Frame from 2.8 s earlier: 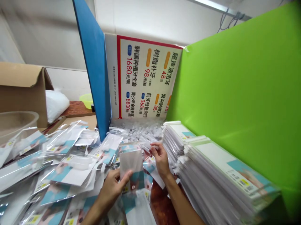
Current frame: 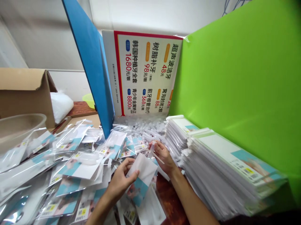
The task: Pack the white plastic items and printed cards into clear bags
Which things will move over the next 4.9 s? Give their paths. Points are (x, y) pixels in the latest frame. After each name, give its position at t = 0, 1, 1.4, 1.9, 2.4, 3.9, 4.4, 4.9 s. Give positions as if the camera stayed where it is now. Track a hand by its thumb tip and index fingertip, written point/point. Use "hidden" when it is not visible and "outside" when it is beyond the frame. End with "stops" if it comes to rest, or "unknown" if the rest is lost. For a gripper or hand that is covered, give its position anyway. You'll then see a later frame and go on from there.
clear bag with printed card: (141, 179) (139, 175) (140, 176) (137, 169) (137, 173) (141, 180) (140, 169) (124, 143)
white plastic stick: (152, 150) (145, 157) (144, 154) hidden hidden hidden hidden hidden
left hand: (139, 169)/(138, 164) (138, 165)/(137, 161) (137, 164)/(137, 160) (132, 158)/(130, 153) (141, 170)/(132, 154) (145, 181)/(141, 161) (135, 161)/(132, 149) (120, 155)/(132, 154)
right hand: (154, 143)/(150, 145) (147, 151)/(148, 154) (152, 143)/(141, 149) (152, 147)/(140, 145) (140, 158)/(142, 157) (147, 148)/(148, 155) (142, 153)/(141, 150) (127, 140)/(134, 134)

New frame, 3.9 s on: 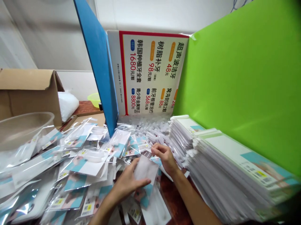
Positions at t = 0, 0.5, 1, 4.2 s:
clear bag with printed card: (145, 179) (145, 168) (130, 140) (90, 149)
left hand: (150, 180)/(146, 160) (139, 160)/(136, 148) (125, 153)/(136, 153) (135, 156)/(138, 158)
right hand: (151, 147)/(153, 154) (146, 152)/(145, 149) (132, 139)/(138, 132) (149, 158)/(141, 157)

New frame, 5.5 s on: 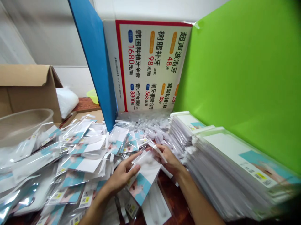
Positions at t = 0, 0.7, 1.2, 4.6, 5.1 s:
clear bag with printed card: (143, 178) (142, 178) (145, 178) (61, 166) (61, 166)
clear bag with printed card: hidden hidden hidden (138, 170) (131, 159)
left hand: (140, 164)/(141, 151) (137, 159)/(141, 151) (137, 160)/(143, 153) (130, 154)/(141, 155) (129, 154)/(136, 153)

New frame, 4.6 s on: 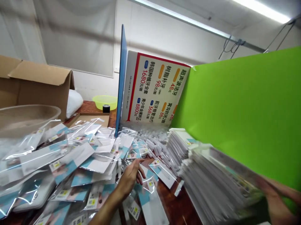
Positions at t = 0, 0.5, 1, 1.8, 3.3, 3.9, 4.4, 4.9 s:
clear bag with printed card: (143, 174) (138, 163) (136, 164) (140, 187) (137, 189) (138, 190) (140, 187) (142, 166)
white plastic stick: hidden hidden hidden hidden (153, 150) (150, 157) (152, 155) hidden
left hand: (139, 158)/(146, 161) (138, 158)/(141, 159) (140, 157)/(140, 158) (147, 166)/(146, 161) (146, 165)/(146, 162) (147, 164)/(147, 161) (147, 164)/(148, 161) (146, 161)/(147, 155)

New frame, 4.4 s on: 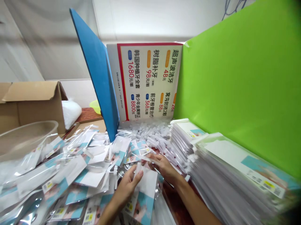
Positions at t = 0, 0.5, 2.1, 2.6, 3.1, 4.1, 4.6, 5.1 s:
clear bag with printed card: (143, 193) (144, 168) (44, 174) (42, 177) stops
left hand: (143, 171)/(146, 165) (139, 168)/(144, 159) (8, 191)/(4, 181) outside outside outside outside outside
right hand: (149, 156)/(143, 165) (151, 162)/(146, 162) unknown

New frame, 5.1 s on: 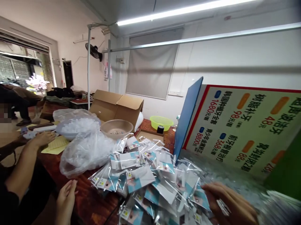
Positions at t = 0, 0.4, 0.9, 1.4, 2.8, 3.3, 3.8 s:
translucent plastic basin: (117, 129) (117, 129) (116, 128) (116, 128) outside outside hidden
left hand: (75, 182)/(75, 182) (78, 175)/(81, 177) (79, 178)/(82, 177) (78, 179)/(81, 178) unknown

